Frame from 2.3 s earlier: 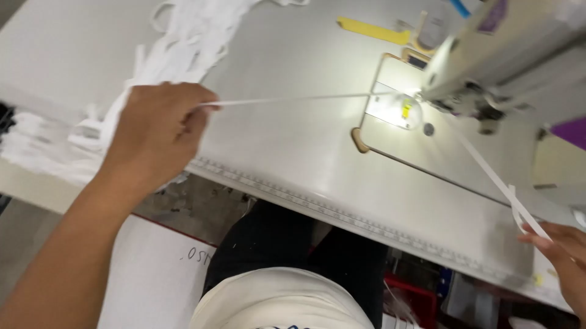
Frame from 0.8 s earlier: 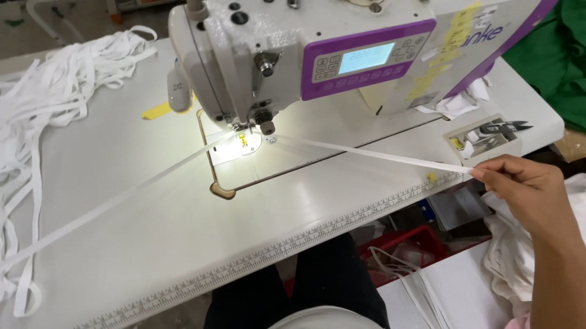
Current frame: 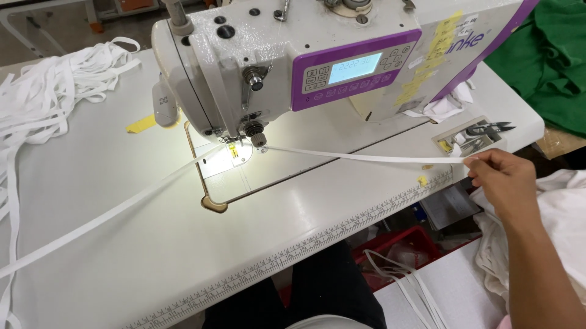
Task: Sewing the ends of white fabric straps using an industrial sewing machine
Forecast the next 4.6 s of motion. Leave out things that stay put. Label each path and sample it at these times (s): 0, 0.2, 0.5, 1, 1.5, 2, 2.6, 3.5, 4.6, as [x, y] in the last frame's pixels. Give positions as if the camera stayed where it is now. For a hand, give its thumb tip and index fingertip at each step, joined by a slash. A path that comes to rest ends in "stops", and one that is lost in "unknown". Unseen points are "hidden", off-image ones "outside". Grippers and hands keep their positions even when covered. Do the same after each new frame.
right hand: [470, 161]/[465, 163] [451, 156]/[453, 144] [420, 107]/[457, 52] [425, 103]/[450, 60] [422, 113]/[436, 77] [421, 123]/[426, 90] [414, 129]/[414, 104] [295, 255]/[290, 258] [294, 257]/[297, 263]

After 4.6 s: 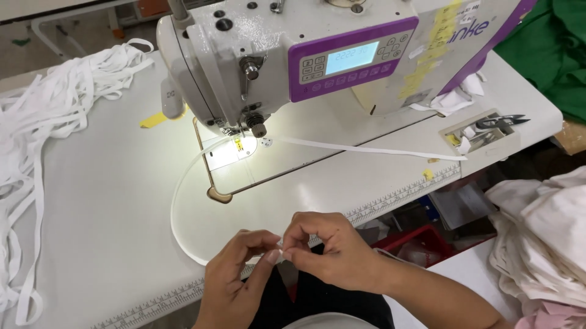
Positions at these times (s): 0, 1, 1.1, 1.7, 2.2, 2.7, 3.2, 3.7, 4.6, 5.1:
white fabric strap: [227, 138] [226, 138] [225, 138] [213, 144] [207, 149] [211, 147] [212, 146] [213, 145] [213, 145] [219, 145]
left hand: [276, 254]/[276, 242] [273, 246]/[280, 249] [272, 249]/[279, 248] [269, 244]/[274, 248] [262, 250]/[268, 251] [260, 260]/[263, 255] [254, 254]/[262, 253] [264, 255]/[266, 258] [246, 253]/[249, 251] [245, 259]/[247, 261]
right hand: [284, 249]/[287, 255] [285, 246]/[283, 244] [282, 252]/[281, 241] [290, 246]/[283, 241] [278, 246]/[273, 241] [274, 251]/[277, 260] [272, 252]/[269, 254] [273, 246]/[271, 254] [264, 260]/[257, 252] [256, 261]/[258, 267]

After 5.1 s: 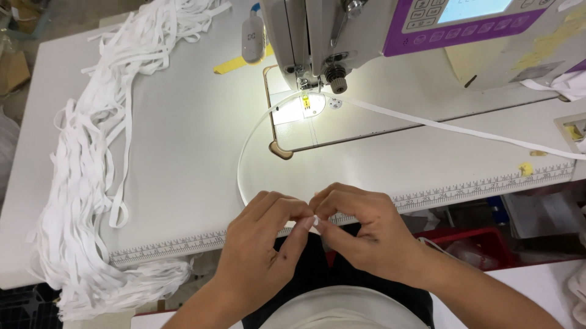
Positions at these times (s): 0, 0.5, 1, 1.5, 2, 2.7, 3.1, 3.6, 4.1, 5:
left hand: [306, 216]/[307, 219] [300, 213]/[302, 211] [305, 218]/[312, 213] [302, 217]/[306, 221] [303, 217]/[307, 215] [299, 215]/[300, 206] [302, 217]/[304, 209] [298, 215]/[301, 212] [293, 211]/[300, 203] [298, 201]/[297, 196]
right hand: [315, 221]/[317, 227] [319, 213]/[317, 212] [326, 220]/[319, 217] [322, 221]/[312, 213] [315, 218]/[315, 224] [314, 215]/[314, 217] [311, 219]/[319, 217] [316, 218]/[300, 218] [314, 212]/[316, 217] [319, 203]/[318, 195]

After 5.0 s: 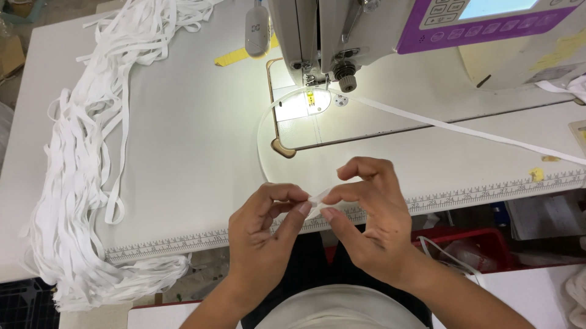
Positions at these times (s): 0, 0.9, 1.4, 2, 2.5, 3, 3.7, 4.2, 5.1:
white fabric strap: [301, 90] [299, 91] [301, 91] [306, 90] [305, 89] [297, 88] [308, 85] [314, 86] [310, 93]
black thread snips: hidden hidden hidden outside outside outside [391, 212] [393, 237] outside
left hand: [304, 204]/[303, 199] [308, 214]/[312, 216] [312, 215]/[308, 221] [315, 200]/[315, 202] [340, 182]/[342, 180] [333, 176]/[333, 180] [352, 215]/[358, 216] [368, 237]/[369, 242] [357, 206]/[359, 205]
right hand: [326, 207]/[325, 199] [323, 215]/[320, 209] [327, 217]/[321, 218] [411, 192]/[400, 189] outside outside [366, 224]/[372, 234] [381, 242]/[387, 255] outside

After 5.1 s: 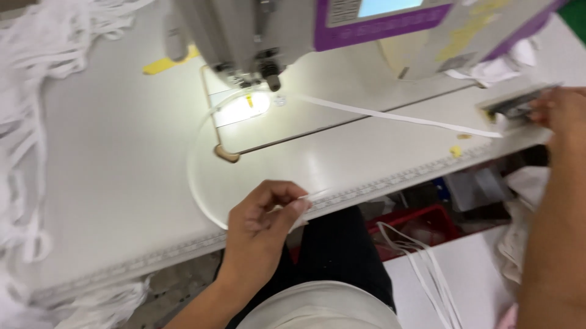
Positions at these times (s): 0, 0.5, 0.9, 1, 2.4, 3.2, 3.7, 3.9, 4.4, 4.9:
white fabric strap: [242, 93] [247, 82] stops
black thread snips: [526, 105] [494, 85] stops
left hand: [304, 201]/[306, 199] [293, 199]/[304, 196] [297, 203]/[295, 197] [296, 203]/[293, 196] [289, 210]/[296, 208] [274, 217]/[278, 218] [258, 212]/[260, 214] [269, 213]/[268, 216] [268, 218]/[275, 221] [275, 220]/[275, 228]
right hand: [550, 89]/[535, 94] [344, 183]/[332, 173] [312, 203]/[305, 196] [311, 203]/[306, 196] [306, 211]/[301, 208] [286, 214]/[291, 222] [287, 215]/[286, 208] [282, 215]/[282, 211] [290, 216]/[291, 221] [285, 214]/[261, 200]

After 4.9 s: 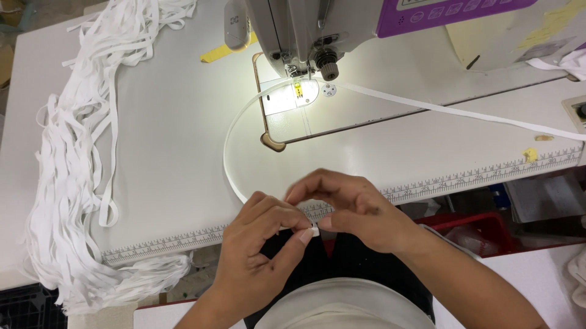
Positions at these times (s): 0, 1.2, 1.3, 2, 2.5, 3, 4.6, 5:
white fabric strap: [289, 82] [366, 89] [368, 88] [376, 89] [398, 87] [393, 86] [447, 88] [425, 91]
left hand: [308, 225]/[307, 233] [290, 108]/[284, 116] [291, 107]/[284, 116] [283, 115]/[286, 119] [270, 108]/[267, 127] [271, 110]/[267, 128] [266, 120]/[280, 118] [270, 116]/[281, 117]
right hand: [319, 220]/[296, 203] [313, 118]/[298, 107] [311, 117]/[294, 104] [325, 118]/[322, 120] [318, 130]/[329, 138] [312, 124]/[322, 128] [309, 119]/[318, 119] [310, 122]/[319, 119]

